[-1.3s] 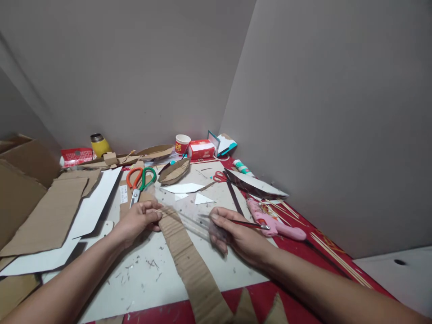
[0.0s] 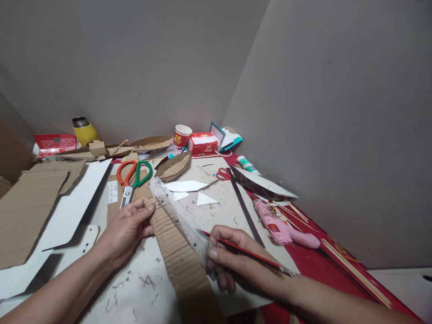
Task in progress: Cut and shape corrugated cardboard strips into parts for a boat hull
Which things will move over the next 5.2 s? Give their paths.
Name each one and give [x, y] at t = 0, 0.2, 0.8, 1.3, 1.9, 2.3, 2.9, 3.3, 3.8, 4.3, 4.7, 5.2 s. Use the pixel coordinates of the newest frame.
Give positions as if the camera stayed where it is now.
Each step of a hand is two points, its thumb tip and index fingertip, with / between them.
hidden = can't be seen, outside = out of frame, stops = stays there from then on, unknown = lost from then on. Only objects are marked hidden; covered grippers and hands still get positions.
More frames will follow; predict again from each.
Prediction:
corrugated cardboard strip: [182, 267] [181, 269] [185, 280] [180, 280] [181, 285] [177, 285] [177, 286] [175, 287] stops
clear plastic ruler: [182, 222] [183, 228] [189, 262] [200, 248] [196, 253] [192, 252] [190, 253] stops
red pencil: [246, 253] [249, 264] [235, 273] [246, 246] [241, 252] [237, 252] [235, 255] [235, 258] [234, 258] [234, 259] [234, 260] [233, 256]
left hand: [160, 206]/[161, 203] [158, 203]/[160, 204] [180, 226]/[181, 217] [175, 223]/[182, 214] [182, 234]/[186, 218] [182, 233]/[185, 220] [183, 233]/[186, 221] [183, 234]/[182, 225] [185, 236]/[183, 231] [185, 237]/[188, 231] [185, 237]/[188, 231] [182, 232]/[187, 229]
right hand: [206, 250]/[212, 253] [204, 253]/[215, 272] [192, 277]/[201, 271] [206, 240]/[210, 245] [201, 243]/[206, 251] [197, 246]/[206, 253] [194, 249]/[203, 255] [192, 252]/[202, 256] [193, 256]/[198, 257] [192, 254]/[199, 256] [193, 251]/[200, 256] [194, 250]/[201, 256]

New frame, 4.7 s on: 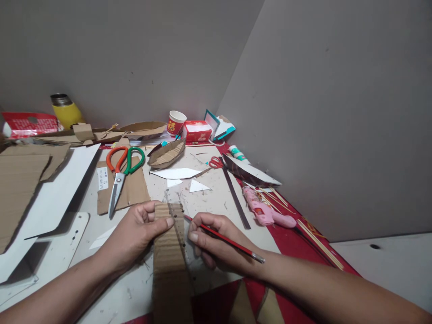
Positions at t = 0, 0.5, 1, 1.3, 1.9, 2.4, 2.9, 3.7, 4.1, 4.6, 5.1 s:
corrugated cardboard strip: [171, 270] [171, 269] [161, 265] stops
clear plastic ruler: [182, 239] [183, 237] [201, 228] [200, 221] [216, 211] [190, 196] [195, 202] [191, 178] [121, 175] [138, 198] [125, 209]
red pencil: [225, 239] [224, 236] [240, 220] [242, 225] [257, 226] [263, 204] [260, 194] [227, 202] [187, 208] [190, 195] [235, 186]
left hand: [180, 220]/[181, 215] [176, 216]/[180, 213] [159, 203]/[158, 190] [158, 205]/[161, 190] [170, 240]/[189, 219] [154, 220]/[178, 202] [150, 200]/[162, 186] [177, 222]/[167, 242] [152, 206]/[170, 182] [147, 201]/[134, 200] [153, 204]/[153, 203]
right hand: [186, 233]/[193, 238] [188, 232]/[193, 238] [203, 208]/[207, 217] [206, 216]/[209, 222] [219, 213]/[220, 219] [237, 179]/[225, 185] [224, 185]/[226, 187] [188, 203]/[185, 210] [167, 206]/[164, 211] [171, 202]/[169, 204] [201, 174]/[191, 175]

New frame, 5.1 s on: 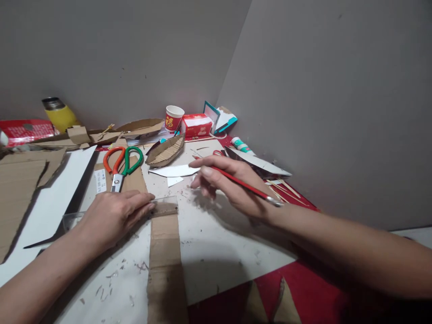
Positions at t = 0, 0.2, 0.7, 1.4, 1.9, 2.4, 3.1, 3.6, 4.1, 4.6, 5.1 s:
clear plastic ruler: [121, 212] [123, 210] [129, 207] [128, 205] [128, 205] [128, 206] [135, 205] [139, 195] [146, 204] [153, 205] [148, 212]
red pencil: [238, 181] [244, 203] [231, 207] [231, 207] [229, 206] [229, 207] [235, 204] [236, 202] [234, 202] [232, 205] [170, 314]
left hand: [151, 206]/[152, 204] [153, 205]/[153, 200] [156, 204]/[156, 198] [154, 204]/[154, 197] [152, 205]/[155, 197] [151, 206]/[155, 198] [151, 211]/[159, 212] [156, 222]/[162, 221] [163, 212]/[160, 223] [156, 220]/[172, 210] [144, 236]/[160, 216]
right hand: [198, 171]/[188, 172] [206, 187]/[194, 184] [210, 188]/[188, 192] [203, 190]/[187, 193] [200, 194]/[186, 195] [196, 199]/[186, 195] [201, 196]/[191, 193] [204, 190]/[193, 190] [201, 192]/[190, 191] [198, 196]/[187, 194] outside

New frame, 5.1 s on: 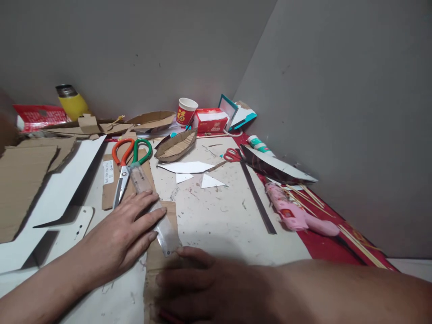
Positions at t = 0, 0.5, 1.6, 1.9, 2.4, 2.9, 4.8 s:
corrugated cardboard strip: [161, 264] hidden [206, 271] [198, 266] [198, 266] [214, 279] [211, 281]
clear plastic ruler: [154, 207] [152, 208] [154, 233] [146, 237] [153, 227] [149, 261] [142, 258]
red pencil: [172, 318] hidden [219, 248] [218, 242] [222, 244] [233, 250] [234, 261]
left hand: [149, 231]/[166, 212] [152, 233]/[164, 210] [163, 236]/[171, 218] [142, 244]/[162, 214] [143, 240]/[159, 213] [155, 273]/[163, 239] [166, 319]/[166, 264]

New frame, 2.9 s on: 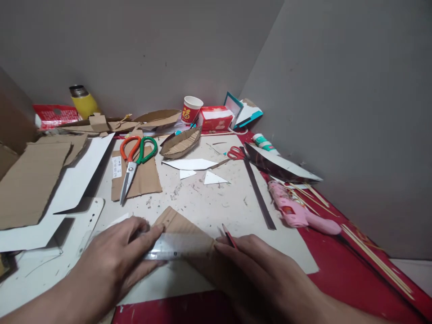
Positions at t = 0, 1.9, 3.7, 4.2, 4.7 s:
red pencil: [232, 240] [232, 251] stops
left hand: [159, 256]/[166, 228] [168, 297]/[169, 251] unknown
right hand: [241, 285]/[214, 248] [246, 285]/[217, 259] stops

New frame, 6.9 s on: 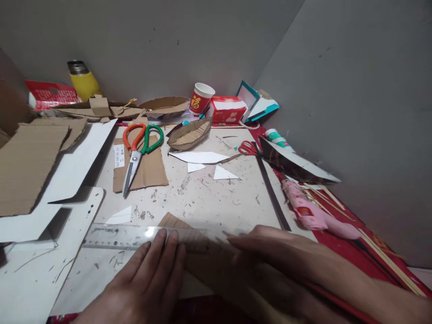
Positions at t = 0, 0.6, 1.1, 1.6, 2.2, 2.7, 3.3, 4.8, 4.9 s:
clear plastic ruler: [146, 238] [142, 239] [142, 238] [141, 239] [140, 238] [140, 238] [140, 248] [140, 242] [137, 257]
red pencil: [231, 234] [213, 211] [208, 210] [215, 211] [224, 214] [224, 211] [242, 185] [239, 189] [257, 198]
left hand: [178, 299]/[185, 255] [174, 284]/[184, 253] [173, 283]/[184, 254] [170, 281]/[184, 254] [171, 282]/[185, 251] [171, 281]/[185, 250] [173, 293]/[183, 264] [177, 285]/[188, 257] [173, 291]/[186, 270]

